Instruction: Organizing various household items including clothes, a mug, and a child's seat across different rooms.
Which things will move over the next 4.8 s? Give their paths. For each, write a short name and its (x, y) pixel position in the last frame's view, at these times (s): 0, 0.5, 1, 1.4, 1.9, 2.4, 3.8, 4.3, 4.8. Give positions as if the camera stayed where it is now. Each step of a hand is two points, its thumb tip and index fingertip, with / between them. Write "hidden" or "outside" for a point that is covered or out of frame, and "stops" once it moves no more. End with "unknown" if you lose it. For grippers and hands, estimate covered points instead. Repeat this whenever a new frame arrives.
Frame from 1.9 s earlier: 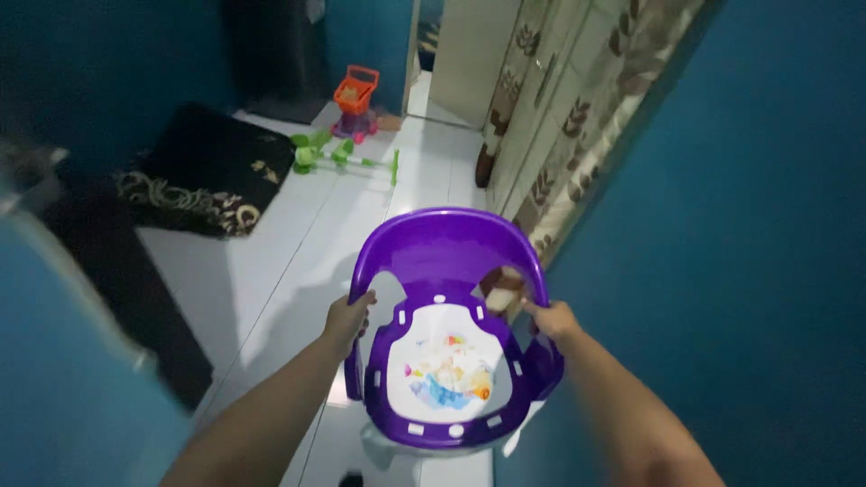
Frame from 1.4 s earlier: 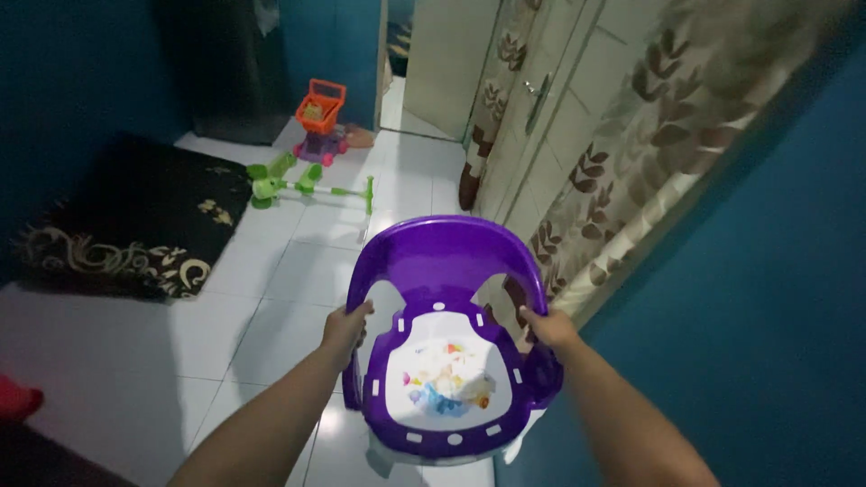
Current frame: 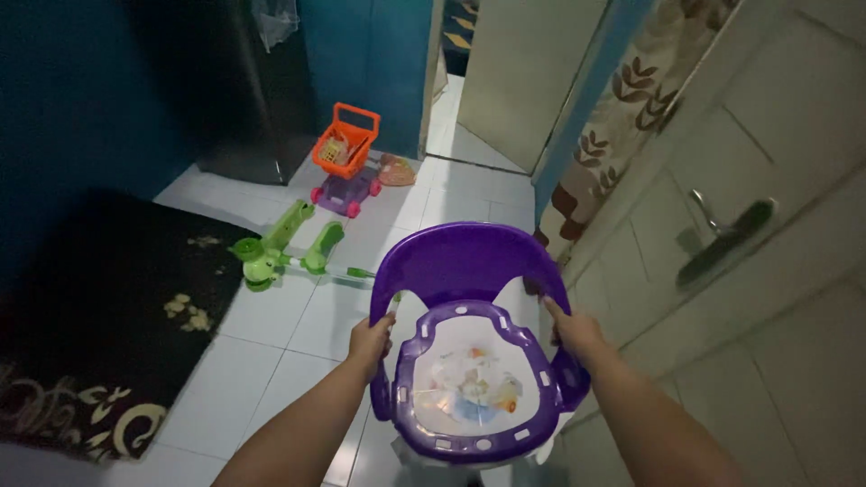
purple plastic child's chair: (471, 345) (471, 329) (474, 311) (471, 299) (455, 319) (459, 315) (431, 300) stops
left hand: (393, 315)/(392, 324) (397, 300)/(397, 311) (405, 290)/(405, 299) (397, 279)/(404, 290) (396, 288)/(394, 294) (397, 278)/(396, 289) (379, 268)/(381, 279) stops
right hand: (546, 301)/(553, 331) (543, 283)/(549, 307) (536, 260)/(550, 282) (530, 251)/(540, 274) (513, 269)/(523, 291) (512, 267)/(524, 286) (483, 263)/(493, 266) stops

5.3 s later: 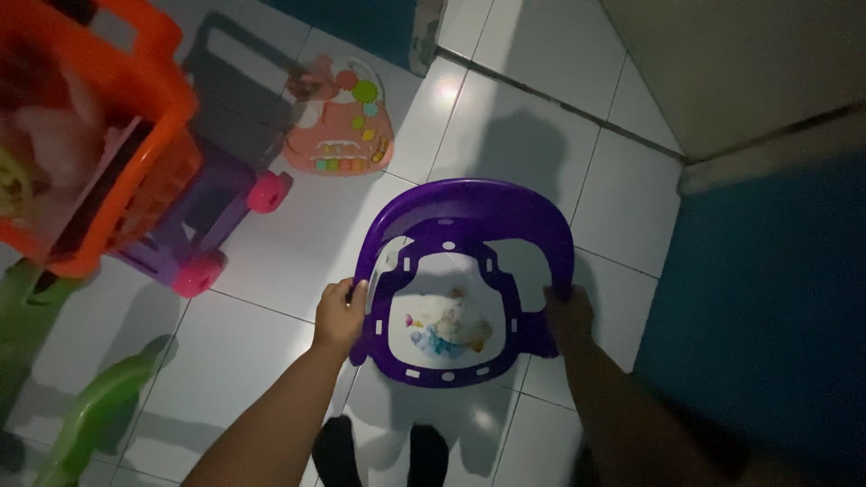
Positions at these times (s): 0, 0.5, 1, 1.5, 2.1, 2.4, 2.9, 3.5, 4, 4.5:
purple plastic child's chair: (456, 284) (450, 278) (615, 453) stops
orange toy shopping cart: (97, 152) (97, 152) (97, 152) (97, 152) (432, 241) (426, 217) (420, 212) (436, 240) (445, 251) (437, 256)
left hand: (363, 283)/(362, 285) (358, 279)/(357, 278) (357, 278)/(343, 265) (354, 269)/(344, 252) (344, 246)/(316, 221) (350, 241)/(326, 215) (350, 245)/(330, 221) (353, 250)/(328, 223) (375, 261)/(351, 236) (365, 267)/(348, 247)
right hand: (545, 287)/(557, 295) (538, 284)/(555, 286) (566, 281)/(614, 273) (528, 285)/(559, 258) (499, 276)/(518, 268) (493, 263)/(511, 258) (482, 260)/(522, 244) (496, 277)/(540, 254) (505, 290)/(509, 292) (513, 250)/(512, 248)

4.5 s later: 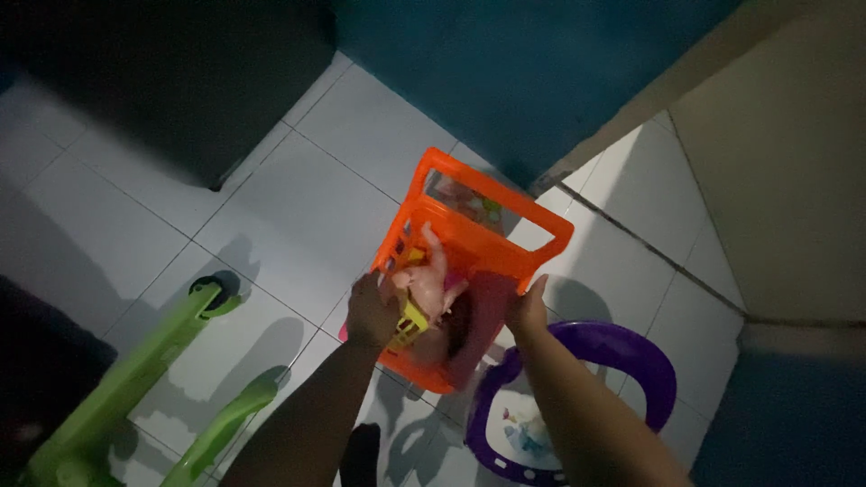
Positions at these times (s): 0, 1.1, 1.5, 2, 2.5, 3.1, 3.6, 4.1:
purple plastic child's chair: (568, 403) (420, 324) (418, 335) (457, 373) outside hidden hidden hidden
orange toy shopping cart: (453, 281) (215, 235) stops
left hand: (392, 291)/(376, 272) (339, 325)/(314, 304) (328, 339)/(319, 329) (349, 361)/(344, 344) (373, 413)/(362, 398) outside/(208, 464) outside outside
right hand: (528, 274)/(522, 273) (501, 309)/(518, 310) (507, 330)/(522, 334) (559, 358)/(566, 358) (752, 432)/(733, 440) outside/(860, 448) (672, 345)/(655, 313) (572, 417)/(575, 383)

